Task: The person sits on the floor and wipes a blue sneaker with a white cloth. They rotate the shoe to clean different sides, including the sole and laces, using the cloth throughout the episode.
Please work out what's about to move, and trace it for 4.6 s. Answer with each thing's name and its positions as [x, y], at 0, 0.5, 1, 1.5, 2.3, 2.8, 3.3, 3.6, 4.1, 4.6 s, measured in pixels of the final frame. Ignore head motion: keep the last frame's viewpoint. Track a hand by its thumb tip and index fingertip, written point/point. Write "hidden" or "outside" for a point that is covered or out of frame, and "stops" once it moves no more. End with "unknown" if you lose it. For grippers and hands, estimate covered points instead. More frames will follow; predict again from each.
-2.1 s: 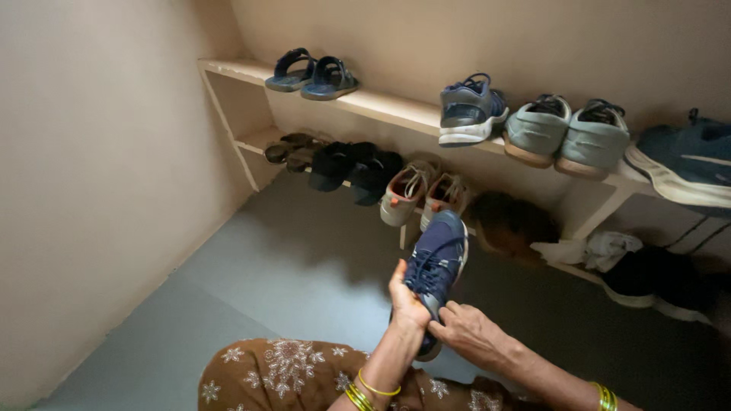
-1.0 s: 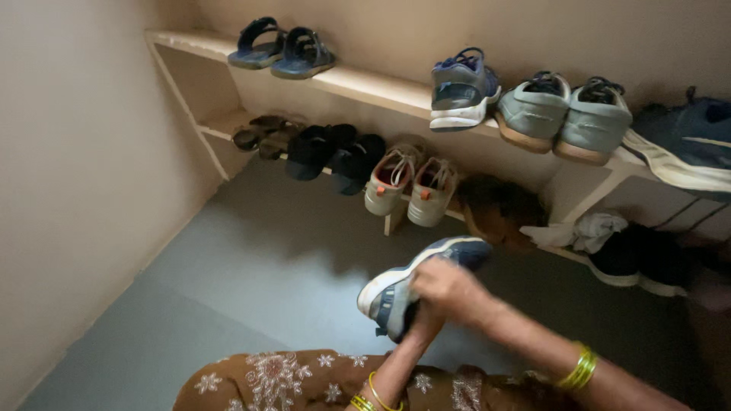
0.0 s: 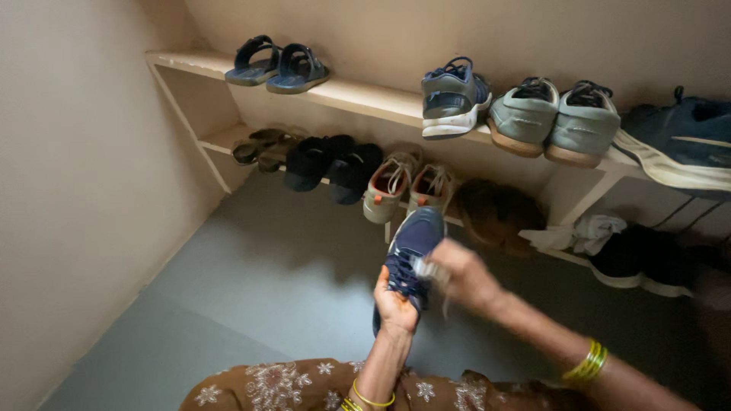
navy blue sneaker: [408, 265] [406, 262] [399, 260] [410, 271] [404, 298] [417, 282] [392, 270] [382, 255] [389, 262] [394, 272]
white cloth: [428, 271] [436, 275] [432, 292] [426, 271] [416, 287] [456, 251] [414, 260] [413, 267] [431, 283] [438, 304]
left hand: [384, 267]/[400, 259] [377, 267]/[397, 255] [371, 261]/[385, 255] [404, 269]/[427, 266] [441, 303]/[443, 296] [440, 302]/[441, 297] [406, 261]/[417, 256] [387, 251]/[397, 244] [350, 269]/[375, 251] [356, 270]/[386, 253]
right hand: [433, 279]/[428, 265] [435, 280]/[432, 265] [429, 295]/[426, 285] [445, 273]/[435, 263] [426, 286]/[408, 277] [466, 260]/[457, 246] [421, 275]/[416, 252] [427, 281]/[421, 260] [435, 292]/[435, 277] [454, 319]/[442, 301]

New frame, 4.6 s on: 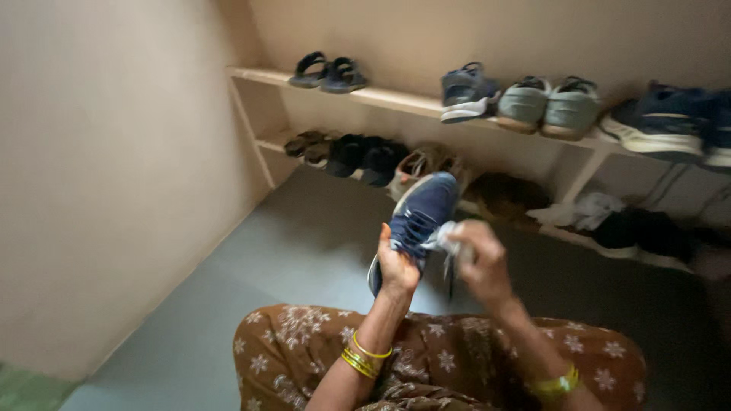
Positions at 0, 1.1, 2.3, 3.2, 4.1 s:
navy blue sneaker: [415, 228] [410, 261] [421, 240] [401, 239] [423, 277]
white cloth: [448, 241] [414, 239] [451, 220] [424, 259] [445, 234]
left hand: [385, 224]/[410, 213] [421, 257]/[432, 264] [382, 241]/[413, 235] [366, 242]/[390, 236] [415, 242]/[413, 259]
right hand: [460, 254]/[450, 237] [433, 239]/[422, 232] [453, 226]/[450, 215] [416, 271]/[419, 253] [451, 233]/[450, 233]

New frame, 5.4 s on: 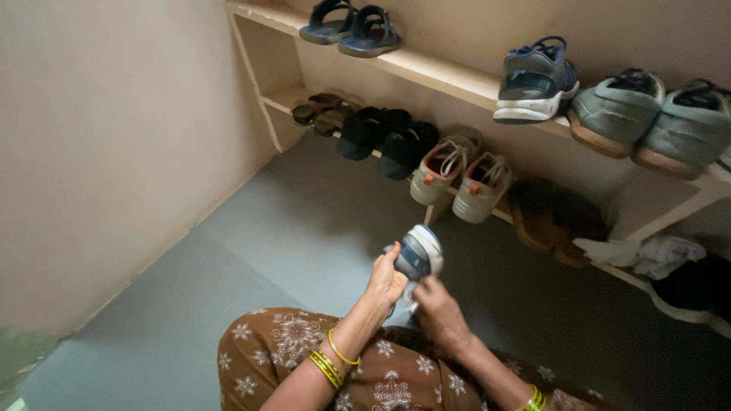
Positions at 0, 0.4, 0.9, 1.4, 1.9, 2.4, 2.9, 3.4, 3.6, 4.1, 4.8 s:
navy blue sneaker: [415, 260] [408, 277] [411, 291] [419, 314] [450, 245] [446, 250] [420, 268] [413, 277] [420, 287] [416, 293] [420, 274]
white cloth: [407, 304] [410, 283] [427, 299] [444, 315] [436, 324] [428, 334] [419, 344] [430, 291] [484, 260] [449, 285] [447, 274]
left hand: [396, 242]/[403, 246] [398, 253]/[405, 254] [416, 252]/[410, 278] [450, 294]/[437, 295] [444, 283]/[441, 273] [420, 271]/[427, 269] [403, 260]/[417, 258] [428, 283]/[436, 279] [440, 302]/[431, 298] [436, 302]/[428, 293] [421, 272]/[440, 274]
right hand: [424, 308]/[415, 295] [424, 283]/[416, 277] [433, 299]/[428, 289] [436, 335]/[424, 308] [445, 305]/[444, 288] [440, 325]/[435, 315] [421, 348]/[414, 330] [429, 297]/[417, 283] [483, 266]/[482, 249] [456, 285]/[447, 274] [456, 284]/[447, 266]

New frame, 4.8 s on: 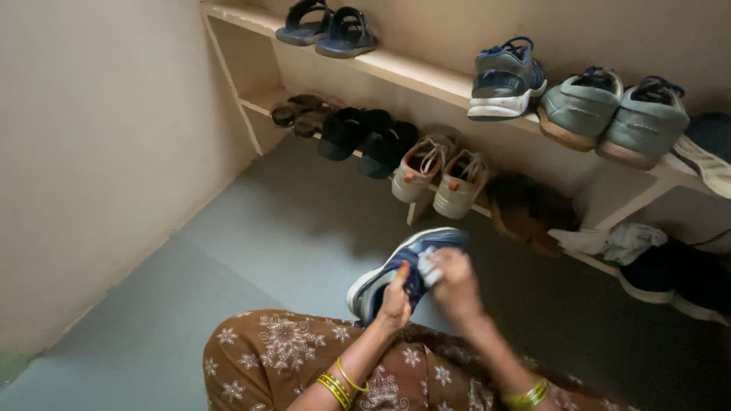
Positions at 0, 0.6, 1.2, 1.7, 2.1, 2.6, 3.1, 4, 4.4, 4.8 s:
navy blue sneaker: [402, 268] [399, 251] [389, 255] [404, 271] [414, 276] [398, 289] [408, 276] [404, 262] [382, 254] [385, 257]
white cloth: [428, 267] [413, 294] [405, 310] [431, 262] [390, 290] [435, 266] [456, 250] [448, 248] [399, 313] [402, 308]
left hand: [403, 267]/[422, 268] [366, 252]/[391, 245] [359, 251]/[381, 242] [400, 266]/[419, 264] [431, 305]/[429, 305] [433, 301]/[430, 296] [418, 283]/[426, 286] [364, 260]/[393, 256] [345, 255]/[374, 246] [354, 255]/[374, 250]
right hand: [438, 276]/[428, 259] [415, 291]/[411, 279] [402, 313]/[401, 294] [442, 264]/[430, 258] [401, 298]/[390, 289] [449, 278]/[442, 264] [469, 264]/[460, 249] [447, 255]/[449, 241] [399, 318]/[396, 309] [396, 308]/[404, 291]

